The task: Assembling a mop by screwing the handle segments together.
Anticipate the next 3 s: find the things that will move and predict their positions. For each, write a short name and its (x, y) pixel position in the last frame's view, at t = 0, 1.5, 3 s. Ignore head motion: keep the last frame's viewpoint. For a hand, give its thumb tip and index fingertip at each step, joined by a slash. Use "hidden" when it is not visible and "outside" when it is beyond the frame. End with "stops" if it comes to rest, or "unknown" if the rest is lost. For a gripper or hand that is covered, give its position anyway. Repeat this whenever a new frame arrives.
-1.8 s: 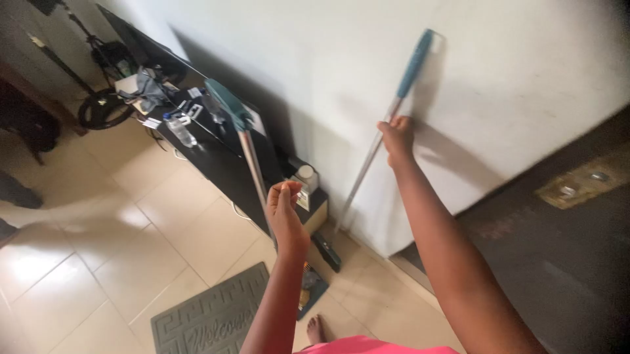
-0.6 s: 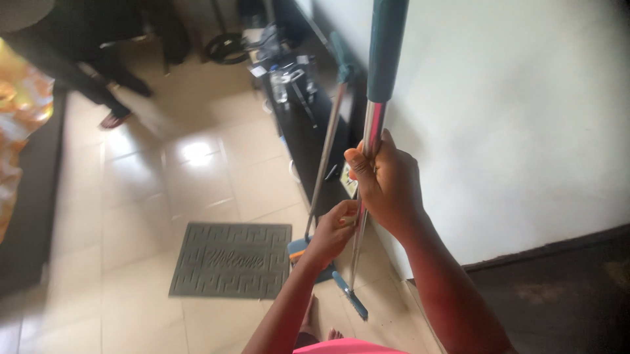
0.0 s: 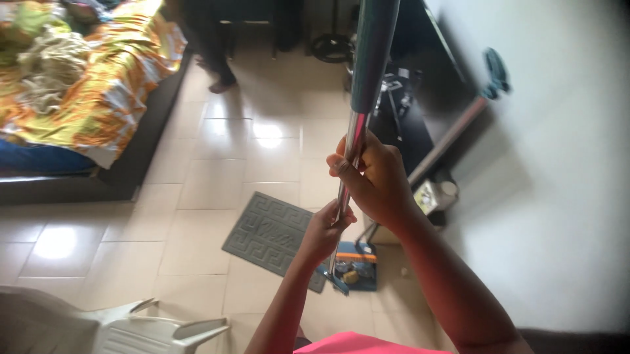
broom with steel pole and teal grip: (350, 167) (221, 89) (208, 8)
left hand: (351, 216)/(351, 216) (241, 119)/(243, 114) (222, 46)/(228, 41)
right hand: (334, 154)/(341, 155) (177, 42)/(186, 47) outside

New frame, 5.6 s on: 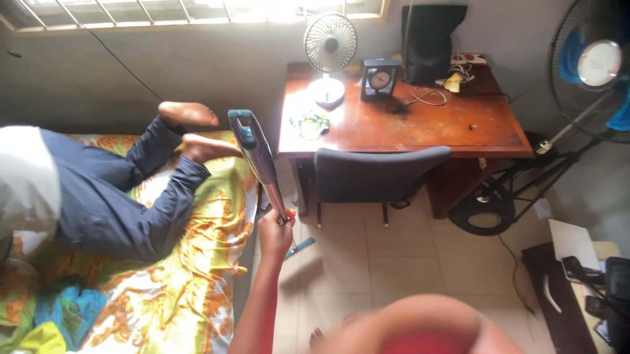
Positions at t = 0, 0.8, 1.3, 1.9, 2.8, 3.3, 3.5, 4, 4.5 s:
broom with steel pole and teal grip: (276, 202) (261, 177) (248, 192) (257, 215) (335, 194) (407, 204) (415, 195) (390, 198) (396, 191)
dark padded chair with cream cushion: (374, 182) (379, 181) (390, 202) (430, 283) (460, 342) stops
left hand: (292, 219)/(291, 215) (277, 190)/(275, 186) (266, 204)/(263, 198) (269, 238)/(268, 231) (333, 212)/(338, 211) (389, 208)/(392, 210) (391, 211)/(394, 208) (375, 199)/(380, 192) (387, 207)/(391, 193)
right hand: outside/(223, 352) (379, 169)/(383, 174) (408, 199)/(419, 204) (481, 306)/(498, 309) outside (608, 185)/(528, 134) (549, 190)/(477, 165) (415, 232)/(433, 234) (407, 191)/(420, 199)

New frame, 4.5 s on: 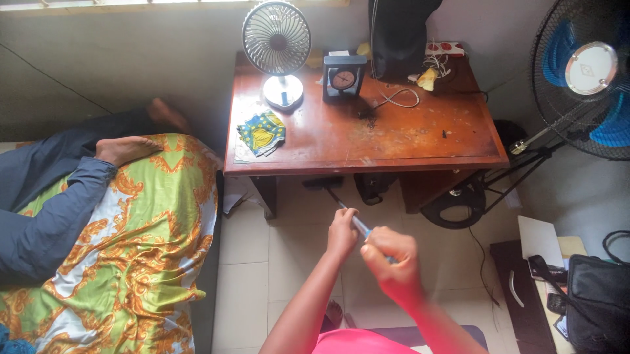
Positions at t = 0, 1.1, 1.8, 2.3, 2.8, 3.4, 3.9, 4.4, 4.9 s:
broom with steel pole and teal grip: (358, 224) (344, 224) (321, 216) (341, 215) (321, 209) (331, 239) (314, 239) (351, 240) (401, 231)
left hand: (353, 229)/(356, 213) (342, 221)/(346, 217) (320, 214)/(324, 209) (342, 216)/(339, 208) (327, 203)/(325, 191) (331, 236)/(328, 230) (333, 225)/(332, 220) (348, 237)/(344, 234) (378, 225)/(380, 219)
right hand: (364, 251)/(380, 262) (338, 278)/(350, 285) (323, 245)/(337, 251) (359, 233)/(375, 241) (322, 228)/(333, 232) (343, 242)/(349, 262) (306, 276)/(320, 278) (351, 222)/(369, 239) (453, 233)/(458, 239)

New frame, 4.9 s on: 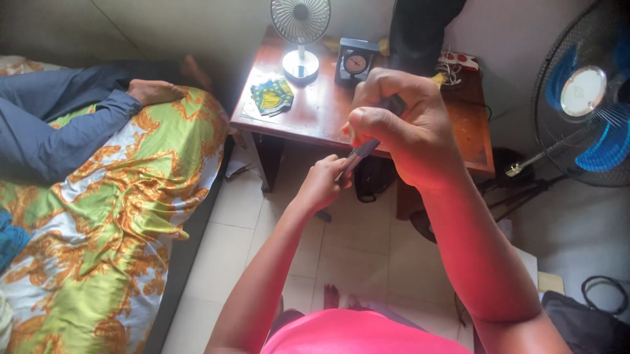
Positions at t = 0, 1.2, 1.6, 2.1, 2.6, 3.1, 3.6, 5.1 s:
broom with steel pole and teal grip: (350, 164) (327, 169) (277, 206) (253, 223) (240, 244) (216, 260) (213, 275) (187, 231)
left hand: (345, 180)/(347, 175) (316, 187)/(318, 184) (281, 193)/(287, 202) (256, 230)/(257, 229) (256, 229)/(258, 230) (235, 256)/(237, 253) (242, 254)/(243, 251) (239, 207)/(208, 190)
right hand: (357, 113)/(364, 124) (358, 69)/(370, 103) (236, 194)/(261, 202) (230, 175)/(251, 190) (167, 263)/(201, 259) (141, 247)/(167, 233) (108, 292)/(135, 271) (141, 253)/(141, 233)

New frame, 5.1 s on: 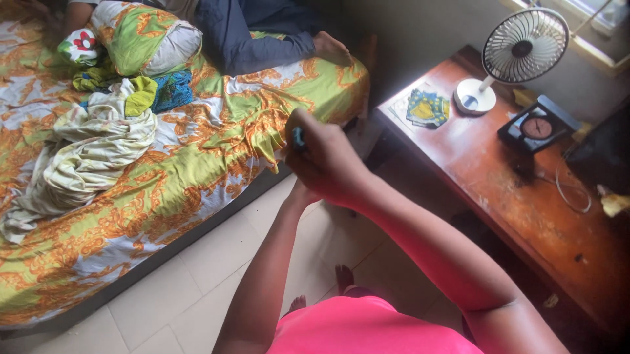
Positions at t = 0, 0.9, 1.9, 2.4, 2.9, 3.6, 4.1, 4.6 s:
broom with steel pole and teal grip: (303, 162) (347, 131) (298, 156) (273, 191) (223, 194) (179, 206) (168, 229) (141, 241)
left hand: (341, 175)/(329, 145) (334, 158)/(340, 157) (296, 180)/(296, 180) (291, 173)/(270, 150) (244, 200)/(246, 196) (227, 206)/(221, 203) (205, 233)/(205, 229) (178, 244)/(180, 235)
right hand: (283, 153)/(294, 139) (357, 66)/(362, 54) (312, 95)/(314, 90) (212, 154)/(214, 141) (167, 173)/(170, 165) (46, 175)/(63, 166) (95, 204)/(86, 195) (44, 209)/(37, 202)

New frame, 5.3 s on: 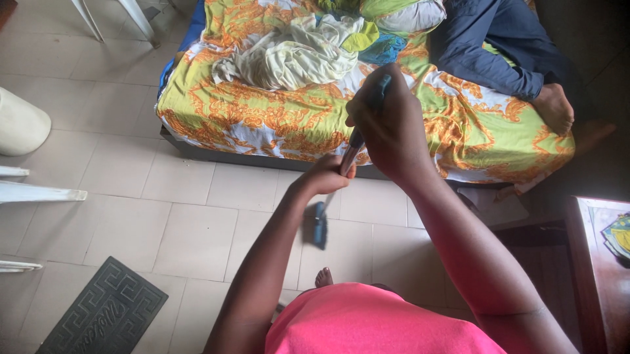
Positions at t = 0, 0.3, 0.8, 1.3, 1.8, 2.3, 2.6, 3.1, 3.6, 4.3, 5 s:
broom with steel pole and teal grip: (348, 161) (335, 158) (369, 185) (491, 240) (421, 234) (483, 262) (492, 273) (416, 253) (469, 267) (440, 251) (458, 236)
left hand: (346, 182)/(349, 179) (323, 174)/(327, 170) (357, 196)/(348, 190) (458, 243)/(450, 241) (385, 232)/(384, 227) (436, 255)/(426, 251) (456, 268)/(448, 263) (381, 242)/(379, 237) (415, 252)/(418, 250) (395, 240)/(397, 238) (434, 243)/(425, 239)
right hand: (352, 102)/(366, 97) (364, 110)/(376, 106) (434, 135)/(455, 125) (569, 190)/(600, 177) (496, 224)/(517, 217) outside (579, 253)/(624, 239) (489, 259)/(510, 248) (611, 273)/outside (542, 250)/(562, 245) (524, 212)/(549, 208)

